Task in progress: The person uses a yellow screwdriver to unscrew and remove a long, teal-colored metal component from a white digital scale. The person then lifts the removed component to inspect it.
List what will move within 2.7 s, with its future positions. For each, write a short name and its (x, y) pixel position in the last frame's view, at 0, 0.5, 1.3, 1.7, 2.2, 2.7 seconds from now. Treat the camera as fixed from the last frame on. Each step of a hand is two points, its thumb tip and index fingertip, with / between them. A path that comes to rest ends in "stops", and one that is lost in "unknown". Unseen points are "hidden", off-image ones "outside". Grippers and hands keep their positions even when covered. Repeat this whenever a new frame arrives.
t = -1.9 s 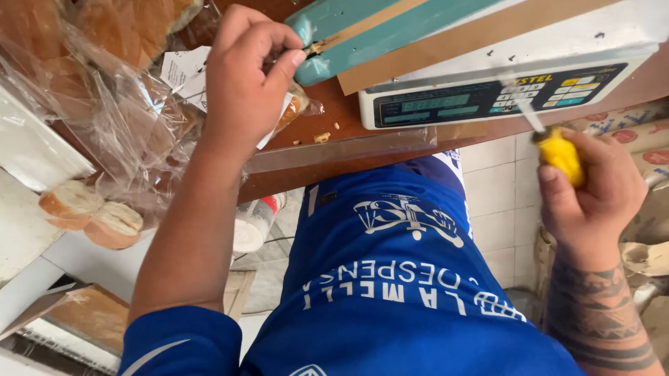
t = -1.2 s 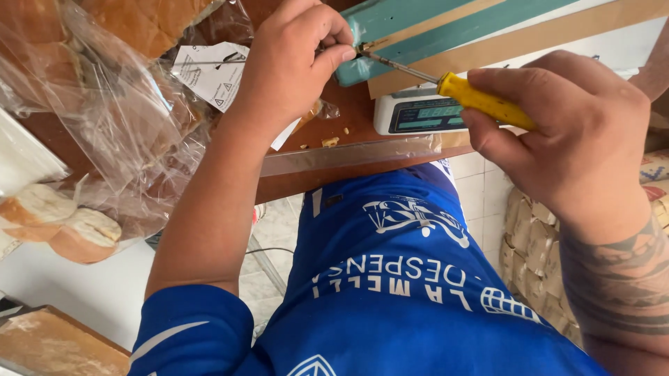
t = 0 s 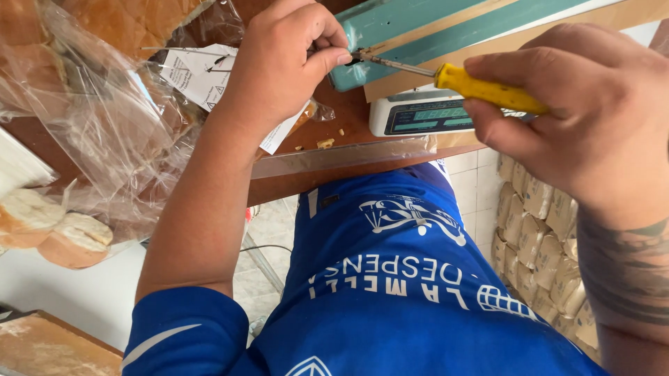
yellow-handled screwdriver: (462, 80) (463, 74) (451, 83) (418, 81) (398, 61) (368, 67)
thin metal heating wire: (214, 54) (214, 39) (214, 38) (214, 40) (212, 31) (209, 36)
right hand: (468, 93)/(474, 60) (470, 90)/(483, 52) (454, 103)/(466, 62) (437, 82)/(451, 76) (424, 54)/(459, 70) (401, 23)/(449, 70)

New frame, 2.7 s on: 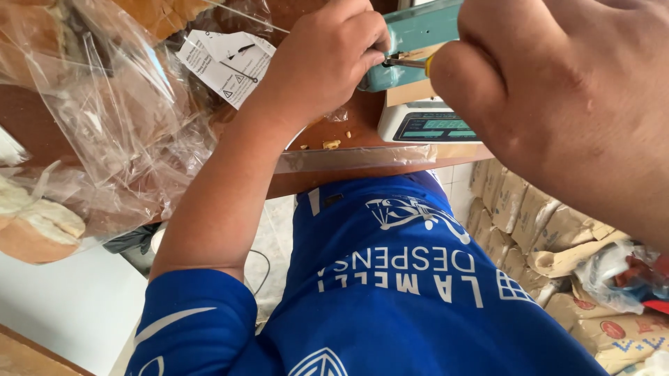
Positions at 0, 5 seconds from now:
left hand: (379, 53)/(375, 50) (415, 52)/(412, 57)

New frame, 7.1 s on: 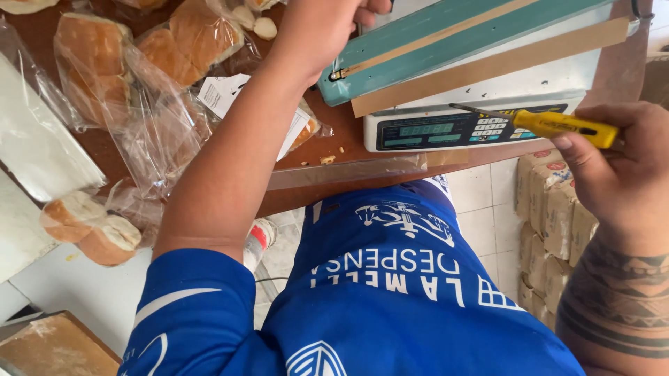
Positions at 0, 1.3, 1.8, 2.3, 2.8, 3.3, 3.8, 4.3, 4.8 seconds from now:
yellow-handled screwdriver: (538, 122) (626, 150) (642, 158) (643, 160) outside outside outside outside outside
thin metal heating wire: (339, 61) outside outside (417, 33) (496, 8) (521, 1) (511, 2) (498, 6) (492, 11)
left hand: outside/(382, 1) outside outside outside outside outside outside outside outside
right hand: (561, 133)/(592, 110) (637, 156)/(662, 143) (649, 167)/outside (657, 172)/outside outside outside outside outside outside

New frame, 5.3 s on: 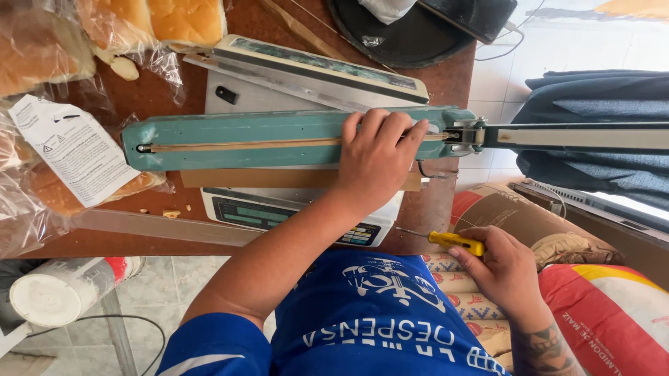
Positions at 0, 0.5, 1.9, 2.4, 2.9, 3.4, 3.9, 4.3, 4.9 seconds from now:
yellow-handled screwdriver: (443, 239) (440, 240) (436, 234) (440, 233) (438, 232) (436, 232) (441, 229) (464, 226) (468, 231)
left hand: (418, 128)/(424, 126) (411, 130)/(422, 135) (423, 130)/(428, 131) (426, 130)/(429, 133) (417, 138)/(425, 139) (426, 141)/(416, 137) (418, 148)/(431, 143) (418, 155)/(427, 142) (410, 151)/(428, 141)
right hand: (451, 253)/(463, 238) (449, 253)/(461, 238) (446, 246)/(458, 231) (450, 245)/(461, 230) (449, 245)/(461, 231) (445, 245)/(457, 230) (450, 241)/(462, 227) (483, 229)/(489, 225) (498, 230)/(492, 235)

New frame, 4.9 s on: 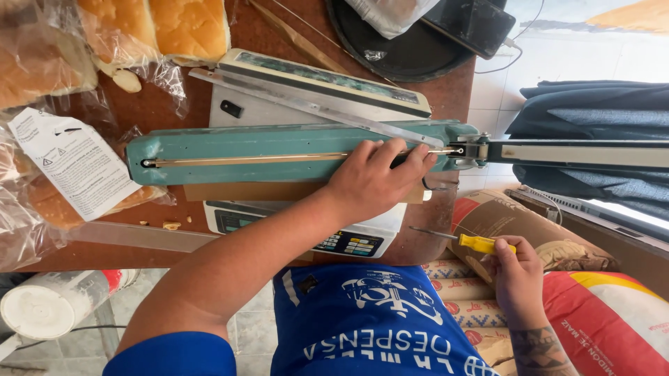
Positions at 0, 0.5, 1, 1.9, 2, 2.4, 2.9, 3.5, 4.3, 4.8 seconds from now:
yellow-handled screwdriver: (470, 241) (440, 232) (405, 223) hidden hidden hidden (408, 228) stops
thin metal heating wire: (302, 158) (306, 155) (313, 159) (311, 157) (312, 156) (309, 156) (308, 156) (311, 153) stops
left hand: (416, 165)/(434, 155) (413, 168)/(436, 156) (418, 175)/(436, 161) (409, 170)/(429, 162) (410, 171)/(429, 162) (413, 169)/(430, 160) (413, 169)/(428, 158) (413, 170)/(429, 157) (404, 168)/(419, 164) (417, 166)/(419, 165)
right hand: (501, 241)/(495, 245) (442, 256)/(444, 251) (396, 239)/(416, 241) (370, 223)/(371, 215) (368, 222)/(371, 216) (368, 218)/(375, 218) (446, 224)/(451, 220) (469, 192)/(470, 167) (426, 186)/(430, 179) (416, 174)/(411, 174)

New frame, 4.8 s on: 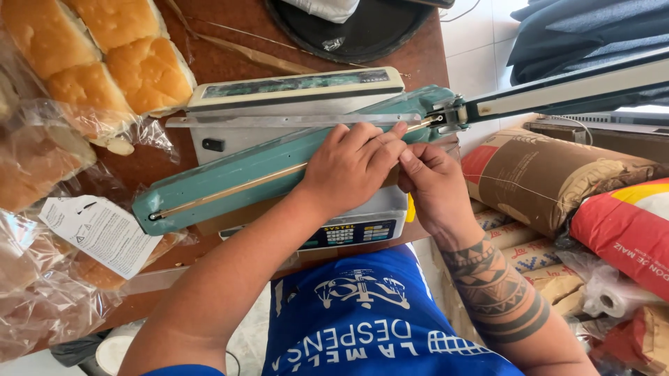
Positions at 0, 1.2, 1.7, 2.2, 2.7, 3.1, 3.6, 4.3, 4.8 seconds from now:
thin metal heating wire: (293, 169) (299, 166) (295, 168) (297, 168) (297, 166) (300, 165) stops
left hand: (393, 151)/(396, 148) (401, 148)/(393, 146) (397, 146)/(391, 146) (393, 143)/(399, 131) (401, 149)/(393, 143) (401, 144)/(393, 139) (406, 131)/(402, 127) (437, 104)/(425, 120) (439, 101)/(424, 120)
right hand: (402, 153)/(398, 154) (405, 150)/(401, 157) (406, 148)/(400, 155) (413, 152)/(406, 158) (397, 161)/(410, 125) (406, 155)/(409, 128) (401, 159)/(408, 127) (398, 163)/(405, 141) (401, 163)/(406, 141)

